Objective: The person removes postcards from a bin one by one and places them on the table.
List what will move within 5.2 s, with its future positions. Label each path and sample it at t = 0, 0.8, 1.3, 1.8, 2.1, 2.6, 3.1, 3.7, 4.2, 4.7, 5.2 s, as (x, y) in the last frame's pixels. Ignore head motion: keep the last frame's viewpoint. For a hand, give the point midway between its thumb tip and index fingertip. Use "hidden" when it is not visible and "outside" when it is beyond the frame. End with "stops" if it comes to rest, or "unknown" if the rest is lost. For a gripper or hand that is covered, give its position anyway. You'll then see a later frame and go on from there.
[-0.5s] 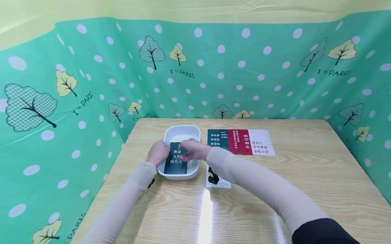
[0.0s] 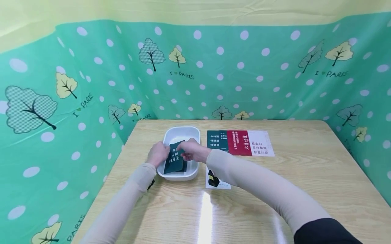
dark green postcard with large white characters (你是人间四月天): (175, 157) (174, 156) (177, 155) (181, 150) (182, 151) (185, 151) (190, 148) (194, 147) (199, 146) (203, 145) (208, 146)
right hand: (176, 150) (178, 155) (182, 153) (186, 150) (188, 150) (191, 150) (197, 148) (202, 147) (207, 146) (211, 146) (217, 149)

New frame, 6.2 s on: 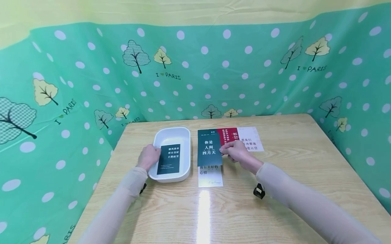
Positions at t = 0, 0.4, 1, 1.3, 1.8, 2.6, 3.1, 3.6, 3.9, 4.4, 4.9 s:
dark green postcard with large white characters (你是人间四月天): (210, 150) (212, 154) (216, 160) (220, 164) (223, 169) stops
right hand: (219, 151) (222, 155) (227, 162) (229, 165) (233, 170) (233, 173) stops

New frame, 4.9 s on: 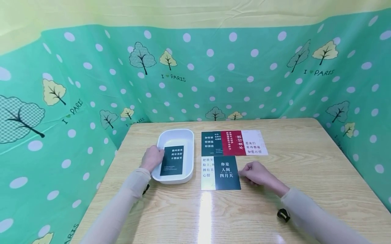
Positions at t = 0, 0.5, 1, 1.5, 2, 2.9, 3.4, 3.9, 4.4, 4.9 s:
right hand: (240, 176) (247, 177) (247, 176) (241, 168) (226, 160) (197, 140) (185, 136) (176, 146) (173, 152) (176, 150)

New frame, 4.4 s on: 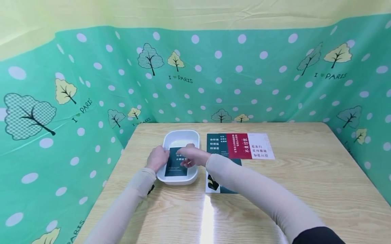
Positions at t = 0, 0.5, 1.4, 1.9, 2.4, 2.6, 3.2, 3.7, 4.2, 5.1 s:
dark green postcard with three lines of small white text and fine print: (177, 161) (177, 161) (176, 161) (174, 160) (176, 159) (178, 159) (180, 157) (184, 154) (189, 152) (201, 151)
right hand: (179, 153) (182, 151) (181, 151) (178, 157) (180, 159) (181, 158) (184, 156) (188, 153) (195, 150) (209, 151)

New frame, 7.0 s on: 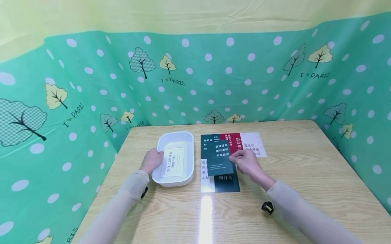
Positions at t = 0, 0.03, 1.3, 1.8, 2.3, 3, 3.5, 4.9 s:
dark green postcard with three lines of small white text and fine print: (219, 158) (220, 158) (232, 168) (236, 172) stops
right hand: (229, 159) (229, 159) (243, 170) (247, 174) (246, 179) stops

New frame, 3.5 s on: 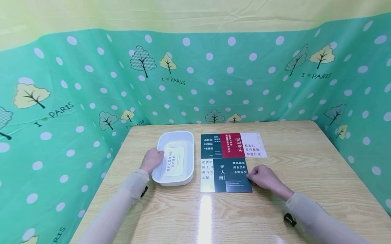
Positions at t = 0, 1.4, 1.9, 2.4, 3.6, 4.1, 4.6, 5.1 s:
right hand: (248, 180) (248, 179) (249, 180) (250, 178) (246, 148) (225, 136) (204, 131) (183, 134)

